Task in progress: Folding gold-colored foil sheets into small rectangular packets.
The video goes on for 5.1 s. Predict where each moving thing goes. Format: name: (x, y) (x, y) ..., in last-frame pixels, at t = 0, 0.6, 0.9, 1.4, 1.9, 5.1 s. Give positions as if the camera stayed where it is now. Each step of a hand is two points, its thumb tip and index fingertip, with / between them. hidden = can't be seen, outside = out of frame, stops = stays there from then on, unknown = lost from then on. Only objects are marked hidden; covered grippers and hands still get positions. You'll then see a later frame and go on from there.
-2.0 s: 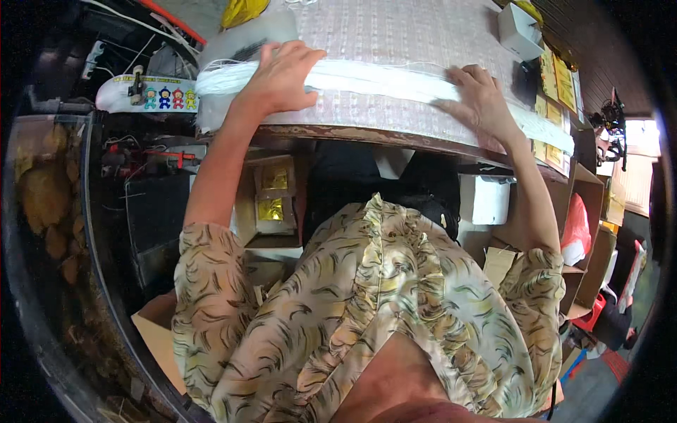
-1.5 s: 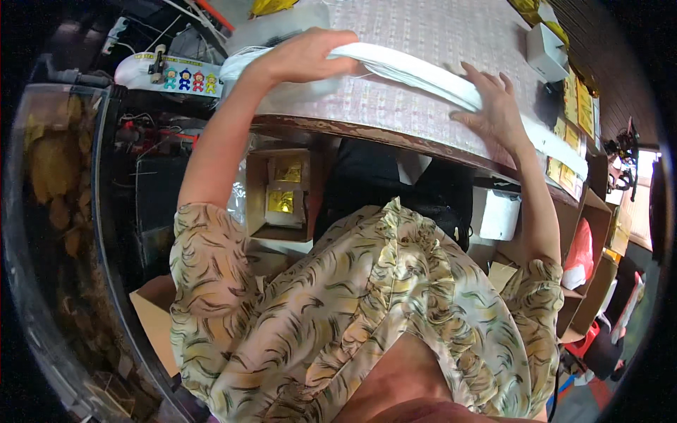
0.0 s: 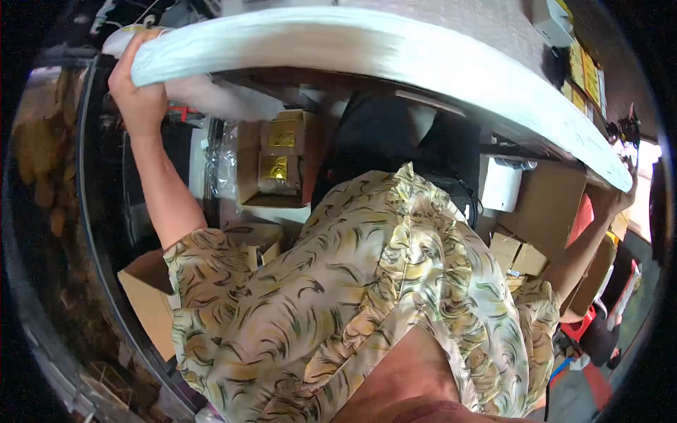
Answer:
long white string bundle: (391, 48) (455, 68) (409, 120) (407, 143) (412, 127) (412, 127)
right hand: (620, 170)/(630, 163) (620, 191)/(624, 184) (597, 175)/(603, 170) (530, 175)/(525, 172) (492, 177)/(483, 180) unknown

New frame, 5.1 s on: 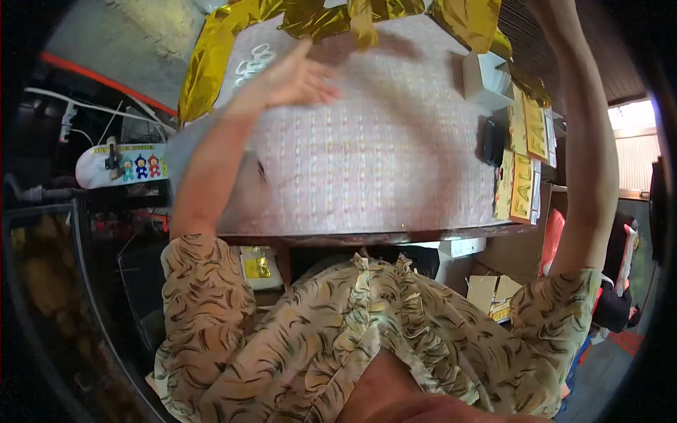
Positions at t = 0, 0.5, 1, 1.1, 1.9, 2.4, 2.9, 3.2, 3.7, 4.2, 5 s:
gold foil letter A balloon: hidden (391, 128) (366, 141) (361, 136) (356, 149) (360, 146) (377, 151) (391, 152) (378, 149) (373, 143) (373, 143)
long gold foil balloon: (206, 69) (206, 69) (206, 69) (206, 69) (206, 69) (206, 69) (206, 69) (206, 69) (206, 69) (216, 72) (219, 74)
left hand: (308, 34)/(329, 68) (304, 67)/(299, 57) (289, 69)/(286, 59) (285, 68)/(282, 61) (297, 50)/(294, 37) (295, 52)/(287, 41) (357, 120)/(348, 80) (376, 133)/(367, 91) (322, 84)/(314, 55) (200, 97)/(198, 88) (189, 72)/(188, 68)

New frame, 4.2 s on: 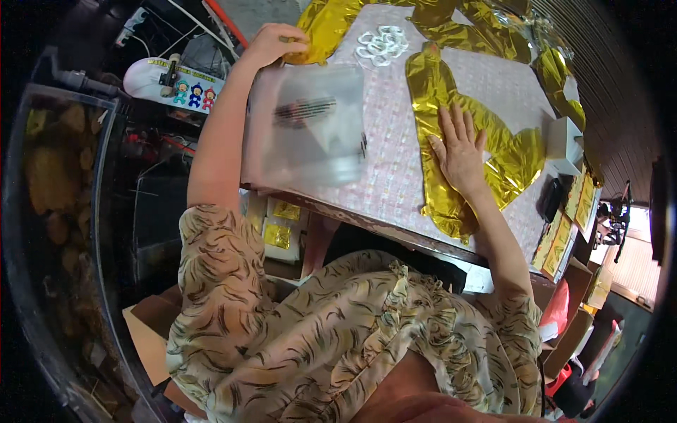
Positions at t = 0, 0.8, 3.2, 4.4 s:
left hand: (305, 46)/(306, 37) (306, 17)/(304, 13) (450, 99)/(452, 77) (434, 79)/(432, 60)
right hand: (432, 137)/(443, 107) (331, 29)/(331, 19) unknown

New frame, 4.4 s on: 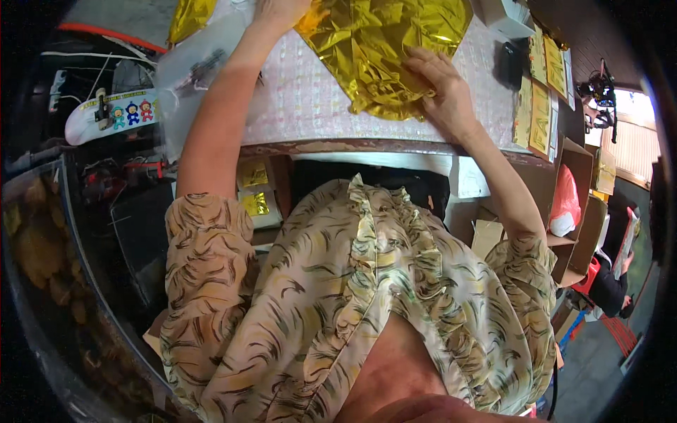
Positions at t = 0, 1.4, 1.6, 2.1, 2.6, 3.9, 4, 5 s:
rounded gold foil balloon: (381, 48) (392, 37) (388, 38) (390, 37) (390, 35) (400, 38) (400, 35) (383, 49)
left hand: outside outside outside outside outside outside outside (483, 13)/(484, 7)
right hand: (421, 81)/(409, 57) (415, 109)/(391, 88) (415, 110)/(390, 87) (416, 110)/(390, 88) (415, 111)/(389, 87) (387, 107)/(378, 64) (388, 107)/(379, 64) (529, 28)/(532, 26)

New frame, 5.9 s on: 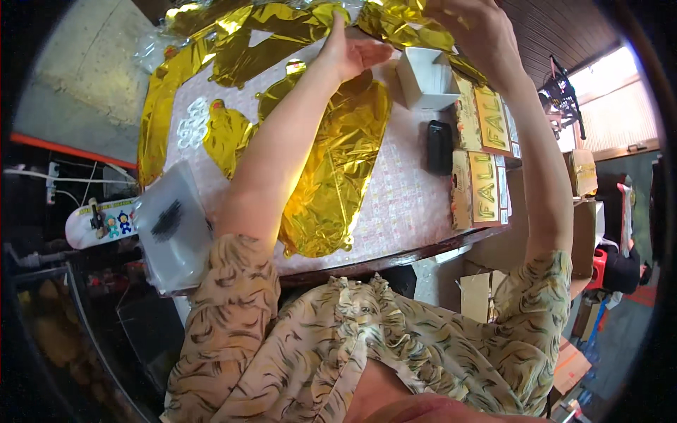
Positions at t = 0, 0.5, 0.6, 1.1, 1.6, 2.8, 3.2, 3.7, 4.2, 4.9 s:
gold foil letter A balloon: (227, 137) (227, 137) (227, 137) (227, 137) (227, 137) (227, 137) (227, 137) (227, 137) (227, 137) (252, 165)
rounded gold foil balloon: (413, 19) (375, 76) (392, 90) (343, 120) (316, 153) (312, 154) (315, 149) (324, 146) (320, 154) (319, 154)
left hand: (336, 11)/(381, 43) (293, 1)/(305, 4) outside (316, 83)/(314, 81) (263, 122)/(255, 113) (264, 104)/(258, 104) (269, 97)/(263, 95) (269, 97)/(260, 96) (271, 92)/(267, 90) (232, 133)/(226, 136)
right hand: (446, 16)/outside (397, 160)/(384, 150) (405, 170)/(392, 160) (360, 200)/(349, 194) (317, 222)/(315, 218) (301, 164)/(299, 133) (300, 169)/(298, 137) unknown

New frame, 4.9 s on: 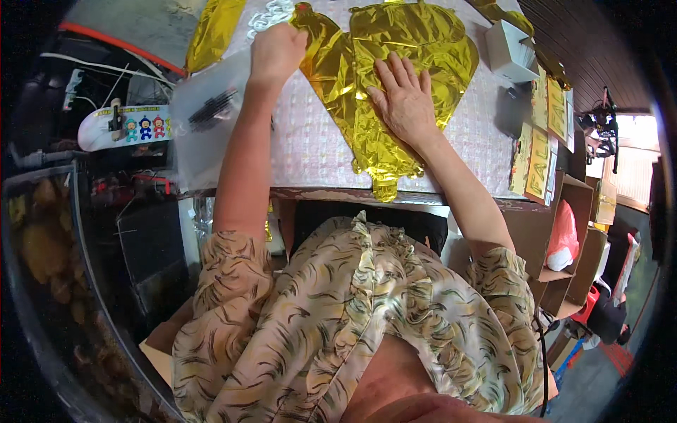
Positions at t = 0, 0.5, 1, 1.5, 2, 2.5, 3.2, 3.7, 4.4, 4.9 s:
gold foil letter A balloon: (330, 69) (327, 72) (340, 96) (332, 68) (324, 64) (356, 69) (360, 83) (360, 78) (362, 85) (368, 100)
left hand: (313, 34)/(303, 38) (299, 53)/(273, 49) (356, 54)/(341, 53) (320, 57)/(300, 51) (317, 49)/(307, 53) (343, 35)/(343, 29) (353, 51)/(356, 31) (352, 45)/(354, 30) (371, 42)/(371, 36) (370, 42)/(372, 37)
right hand: (372, 89)/(381, 60) (368, 86)/(376, 57) (368, 85)/(377, 57) (367, 87)/(377, 58) (361, 87)/(372, 56) (361, 88)/(373, 60) (365, 91)/(380, 70) (367, 92)/(382, 72) (370, 90)/(379, 67) (387, 93)/(354, 62)

